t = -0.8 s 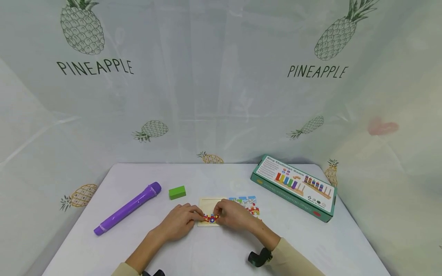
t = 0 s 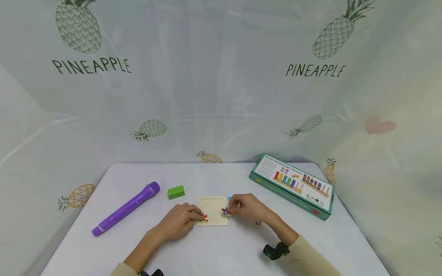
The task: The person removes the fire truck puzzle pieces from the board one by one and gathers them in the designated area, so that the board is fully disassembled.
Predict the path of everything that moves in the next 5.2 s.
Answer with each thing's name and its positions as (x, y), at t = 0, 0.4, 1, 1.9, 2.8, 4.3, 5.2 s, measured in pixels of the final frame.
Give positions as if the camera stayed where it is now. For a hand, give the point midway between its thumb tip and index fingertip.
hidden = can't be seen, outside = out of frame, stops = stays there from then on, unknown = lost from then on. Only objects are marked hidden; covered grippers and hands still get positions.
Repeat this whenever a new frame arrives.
red puzzle piece with wheel picture: (226, 211) (240, 216) (245, 222) stops
right hand: (231, 213) (245, 215) (248, 222) (247, 222) (224, 221) (204, 221) (212, 216)

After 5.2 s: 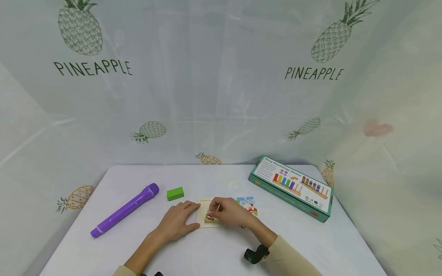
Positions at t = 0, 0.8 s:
red and yellow corner puzzle piece: (210, 217) (234, 223)
right hand: (211, 217) (234, 222)

